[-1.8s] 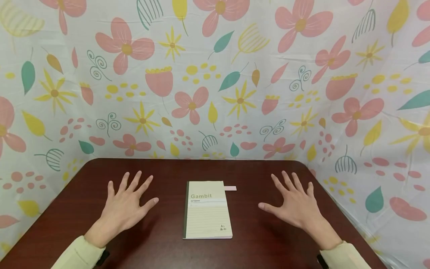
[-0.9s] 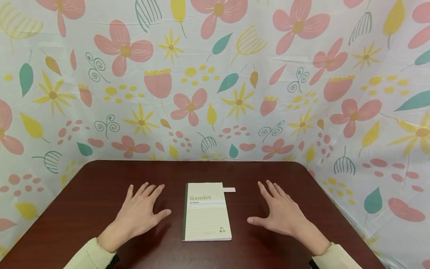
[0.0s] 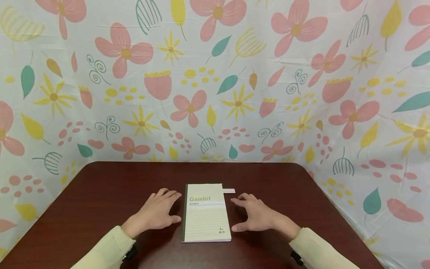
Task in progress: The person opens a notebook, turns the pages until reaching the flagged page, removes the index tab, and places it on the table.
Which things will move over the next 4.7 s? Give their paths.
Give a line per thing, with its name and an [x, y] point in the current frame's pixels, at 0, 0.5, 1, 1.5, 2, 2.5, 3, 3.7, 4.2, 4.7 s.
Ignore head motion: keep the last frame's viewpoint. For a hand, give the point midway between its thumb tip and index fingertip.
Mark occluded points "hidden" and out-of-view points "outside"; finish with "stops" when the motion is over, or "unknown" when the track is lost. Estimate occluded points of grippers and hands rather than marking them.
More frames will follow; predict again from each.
left hand: [188, 207] [191, 209] [192, 210] [192, 210] [192, 210] [192, 210] [191, 210] [183, 197] [176, 180] [176, 176]
right hand: [238, 213] [236, 213] [235, 213] [234, 212] [234, 211] [233, 205] [228, 199] [216, 191] [201, 192] [189, 200]

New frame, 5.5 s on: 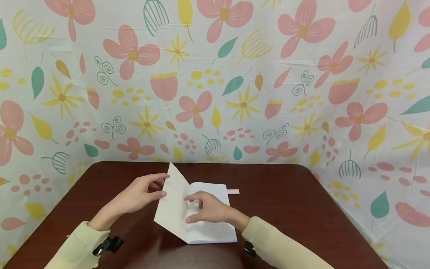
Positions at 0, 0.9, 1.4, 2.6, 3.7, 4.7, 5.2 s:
left hand: [175, 184] [160, 198] [158, 205] [162, 210] stops
right hand: [192, 210] [206, 213] [221, 216] [235, 218] [233, 217] [225, 204] [218, 200]

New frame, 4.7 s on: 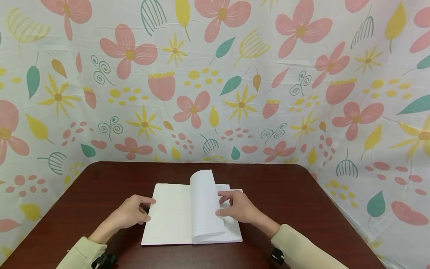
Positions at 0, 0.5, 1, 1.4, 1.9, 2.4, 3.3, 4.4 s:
left hand: [160, 212] [159, 211] [159, 209] [161, 206] [162, 203] [162, 199] [160, 204] [160, 208]
right hand: [223, 203] [216, 200] [206, 197] [199, 199] [191, 202] [185, 206] [191, 208] [241, 208]

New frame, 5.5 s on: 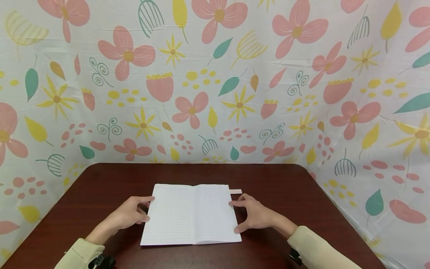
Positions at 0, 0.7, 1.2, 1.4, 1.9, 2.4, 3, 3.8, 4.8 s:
right hand: [238, 217] [236, 216] [231, 214] [228, 213] [224, 207] [221, 202] [214, 201] [200, 202] [182, 209]

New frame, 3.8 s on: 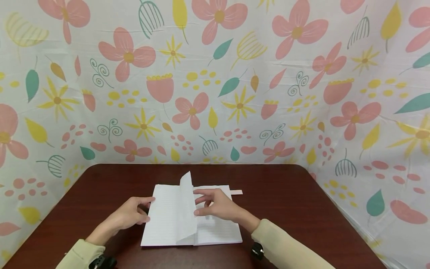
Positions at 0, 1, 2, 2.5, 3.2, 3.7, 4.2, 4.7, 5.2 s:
right hand: [200, 202] [183, 209] [188, 213] [210, 210] [240, 210] [239, 211] [238, 214] [237, 216] [233, 215]

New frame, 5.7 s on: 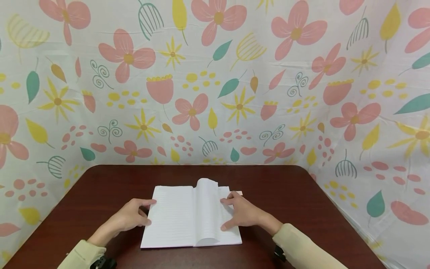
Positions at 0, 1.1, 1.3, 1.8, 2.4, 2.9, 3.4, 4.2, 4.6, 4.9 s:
right hand: [228, 214] [218, 203] [216, 201] [205, 200] [192, 210] [190, 216] [192, 216] [230, 212] [239, 216] [239, 217]

